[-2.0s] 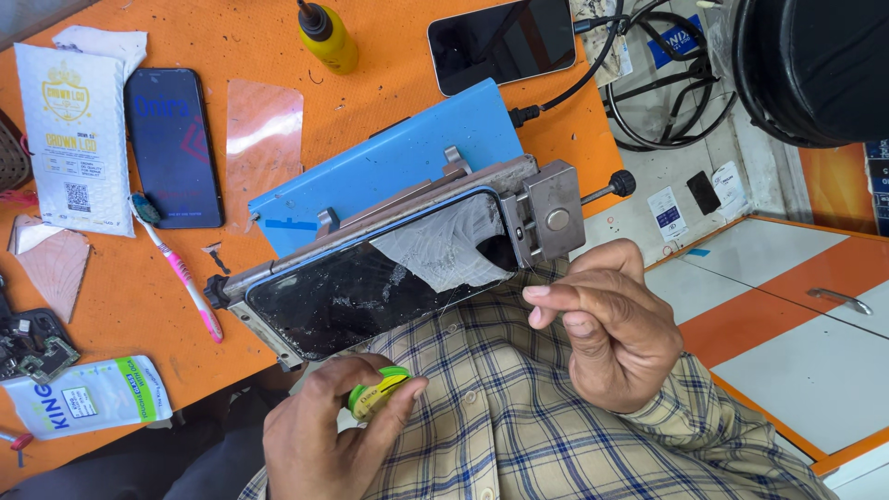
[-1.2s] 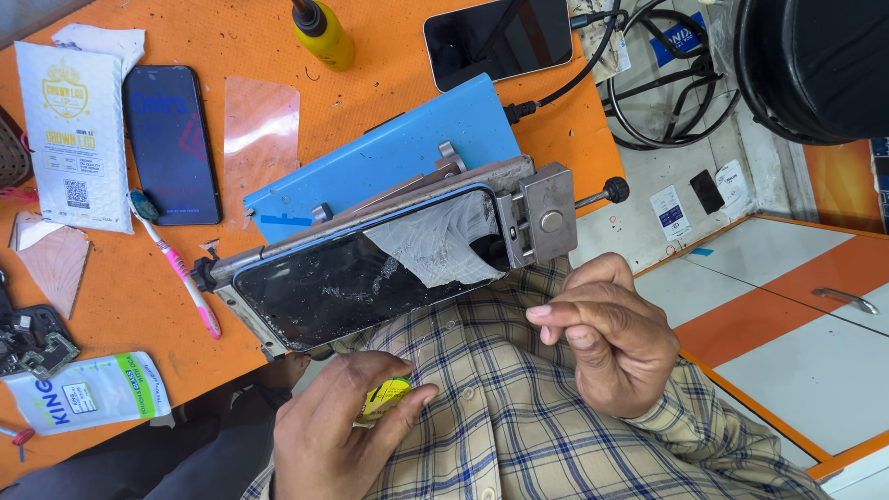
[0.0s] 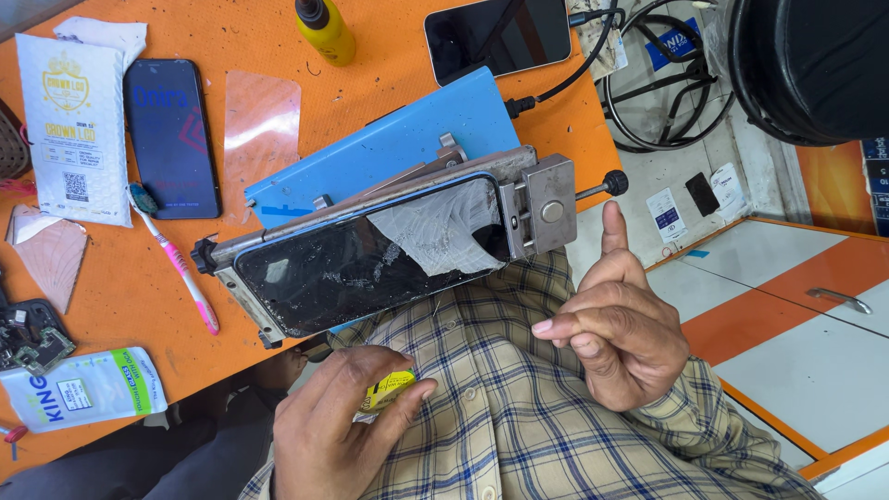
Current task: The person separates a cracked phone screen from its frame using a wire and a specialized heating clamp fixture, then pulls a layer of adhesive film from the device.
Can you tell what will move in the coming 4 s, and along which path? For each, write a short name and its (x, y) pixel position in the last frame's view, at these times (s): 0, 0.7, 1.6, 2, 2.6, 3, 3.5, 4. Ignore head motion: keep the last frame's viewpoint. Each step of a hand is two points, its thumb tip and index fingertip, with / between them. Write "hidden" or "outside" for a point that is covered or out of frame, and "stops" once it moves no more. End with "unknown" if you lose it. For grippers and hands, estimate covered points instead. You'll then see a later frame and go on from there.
green and yellow wire spool: (389, 387) (391, 387) (410, 383) (420, 383) (429, 381) (425, 380) (415, 378) (414, 379)
thin cutting wire: hidden (480, 320) (490, 341) (497, 359) (499, 362) (497, 366) stops
left hand: (428, 387)/(398, 364) (430, 390)/(390, 365) (441, 391)/(411, 353) (448, 393)/(421, 357) (447, 390)/(418, 349) (438, 391)/(408, 346) (431, 389)/(393, 342) (431, 391)/(394, 345)
right hand: (570, 338)/(549, 325) (571, 366)/(551, 349) (559, 401)/(534, 383) (549, 409)/(520, 384) (572, 418)/(550, 402) (584, 428)/(556, 412) (590, 420)/(568, 428) (591, 419)/(571, 433)

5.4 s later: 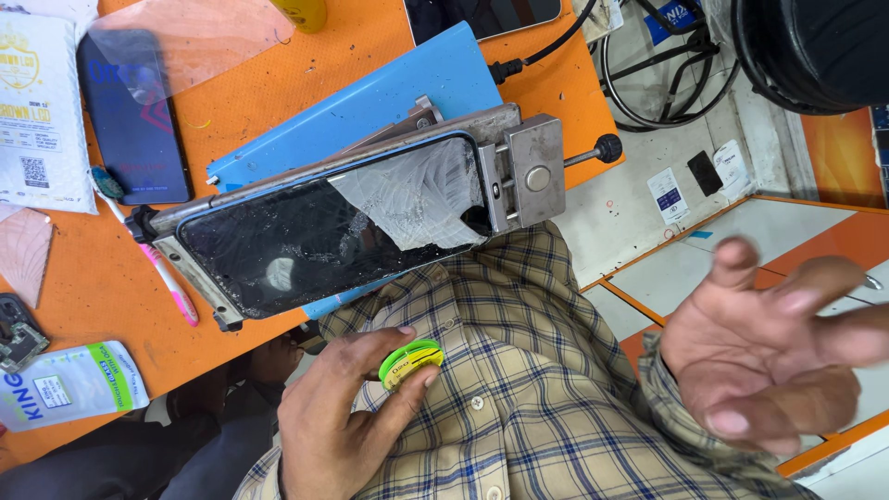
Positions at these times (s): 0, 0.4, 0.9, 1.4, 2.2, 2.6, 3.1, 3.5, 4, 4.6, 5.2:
green and yellow wire spool: (411, 364) (411, 372) (421, 372) (421, 373) (422, 374) (423, 373) (423, 374) (389, 342) (369, 320) hidden hidden
metal rotating clamp fixture: (364, 218) (364, 218) (364, 218) (364, 218) (364, 218) (364, 218) (364, 218) (364, 218) (364, 218) (391, 244) (412, 236)
phone with cracked screen: (333, 228) (333, 228) (333, 228) (333, 228) (333, 228) (333, 228) (333, 228) (333, 228) (333, 228) (368, 257) (384, 258)
left hand: (432, 373)/(398, 332) (432, 377)/(409, 345) (443, 379)/(427, 335) (442, 383)/(427, 339) (444, 382)/(428, 342) (444, 381)/(427, 339) (445, 380)/(426, 339) (404, 350)/(364, 327) (356, 323)/(321, 316) (317, 314)/(274, 304) (210, 336)/(158, 327)
right hand: (763, 439)/(703, 411) (887, 390)/(851, 401) (595, 238)/(607, 209) (572, 289)/(549, 265) (577, 300)/(556, 273) (578, 304)/(560, 278) (592, 310)/(575, 289) (585, 298)/(599, 277) (648, 217)/(638, 221) (656, 191)/(639, 204) (645, 111)/(628, 138)

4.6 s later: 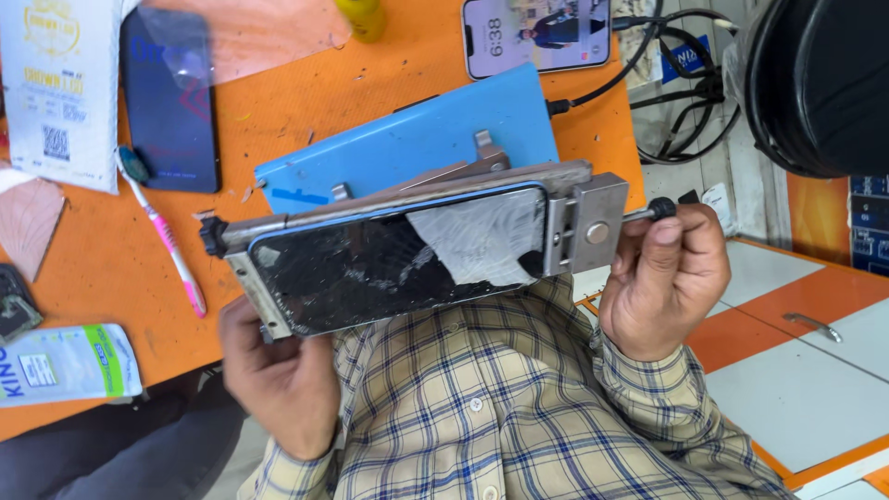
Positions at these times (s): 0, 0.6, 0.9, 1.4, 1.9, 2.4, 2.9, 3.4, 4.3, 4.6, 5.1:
metal rotating clamp fixture: (428, 250) (452, 245) (454, 254) (451, 241) stops
phone with cracked screen: (399, 260) (410, 262) (409, 277) (392, 275) stops
left hand: (323, 309)/(281, 295) (215, 322)/(165, 308) (204, 338)/(155, 328) (260, 198)/(254, 175) (259, 256)/(249, 230) (236, 266)/(224, 248) (121, 252)/(66, 226) (492, 259)/(542, 186) (531, 257)/(588, 207) (532, 258)/(589, 208) (537, 261)/(590, 214)
right hand: (674, 225)/(653, 234) (681, 150)/(656, 173) (657, 111)/(641, 137) (763, 247)/(746, 255) (656, 268)/(668, 248) (650, 308)/(661, 276) (656, 294)/(662, 271) (642, 294)/(653, 279) (639, 289)/(648, 274) (636, 295)/(645, 277) (632, 294)/(641, 277)

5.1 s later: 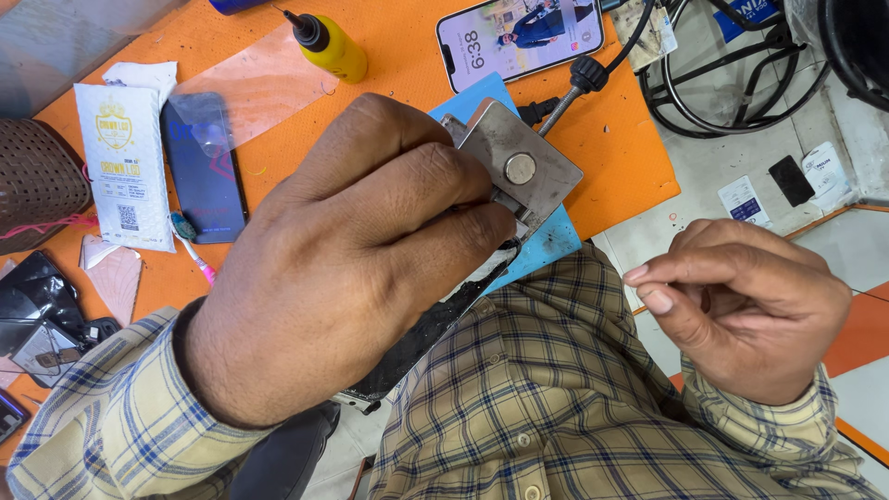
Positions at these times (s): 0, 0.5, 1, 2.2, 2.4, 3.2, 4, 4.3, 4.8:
left hand: (464, 261)/(504, 209) (456, 281)/(493, 211) (468, 271)/(502, 211) (461, 271)/(506, 216) (463, 272)/(507, 217) (457, 269)/(499, 216) (463, 278)/(499, 215) (463, 272)/(499, 210) (474, 261)/(503, 208)
right hand: (643, 280)/(651, 260) (633, 277)/(633, 260) (625, 280)/(630, 264) (671, 278)/(665, 268) (706, 308)/(696, 294) (731, 271)/(703, 253) (670, 277)/(661, 263) (641, 281)/(643, 263) (640, 282)/(639, 265)

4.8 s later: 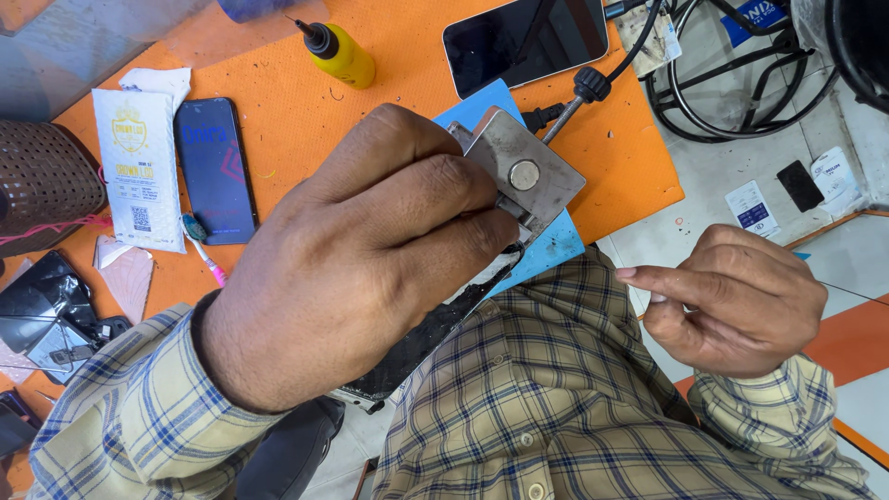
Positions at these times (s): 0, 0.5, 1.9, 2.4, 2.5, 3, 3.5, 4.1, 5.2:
green and yellow wire spool: hidden hidden hidden hidden hidden hidden (326, 309) (320, 392) (344, 426)
metal rotating clamp fixture: (520, 185) (520, 185) (520, 185) (413, 272) (409, 261) (484, 210) (429, 233) (404, 197) (403, 207)
phone with cracked screen: (431, 328) (431, 328) (431, 328) (381, 302) (372, 293) (444, 235) (397, 257) (388, 192) (394, 203)
small metal blade: hidden hidden (166, 334) (209, 320) (217, 318) (255, 306) stops
left hand: (478, 266)/(507, 213) (470, 262)/(499, 216) (203, 362)/(157, 354) (312, 307)/(303, 302) (311, 292)/(300, 287) (341, 304)/(295, 278) (356, 322)/(301, 275) (363, 382)/(328, 361) (381, 413)/(365, 397)
right hand: (640, 286)/(639, 269) (655, 279)/(641, 266) (666, 187)/(679, 151) (589, 88)/(587, 74) (617, 86)/(614, 76) (733, 68)/(723, 79) (640, 110)/(642, 108) (609, 273)/(616, 255) (696, 128)/(740, 117)

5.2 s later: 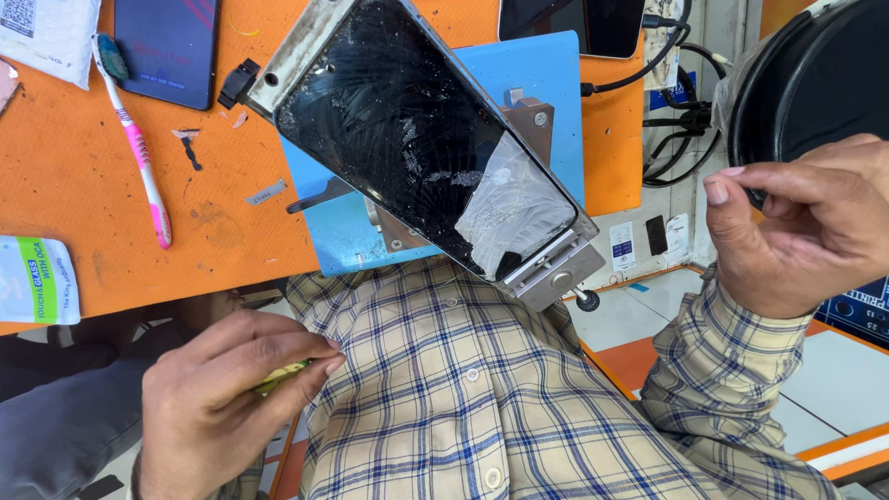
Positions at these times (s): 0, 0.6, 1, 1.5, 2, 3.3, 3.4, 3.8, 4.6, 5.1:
green and yellow wire spool: (282, 374) (279, 386) (272, 391) (252, 404) (250, 396) (248, 390) (246, 390) (237, 395) (228, 399) (234, 394)
left hand: (330, 366)/(319, 345) (326, 378)/(324, 359) (315, 384)/(315, 365) (295, 396)/(291, 376) (293, 384)/(290, 366) (293, 381)/(290, 359) (292, 381)/(287, 360) (279, 383)/(277, 365) stops
right hand: (712, 178)/(743, 182) (689, 191)/(721, 193) (673, 201)/(706, 193) (652, 200)/(682, 194) (663, 197)/(698, 196) (672, 241)/(701, 244) (669, 248)/(694, 250) (600, 357)/(620, 343) (660, 189)/(697, 179) (648, 183)/(689, 167)

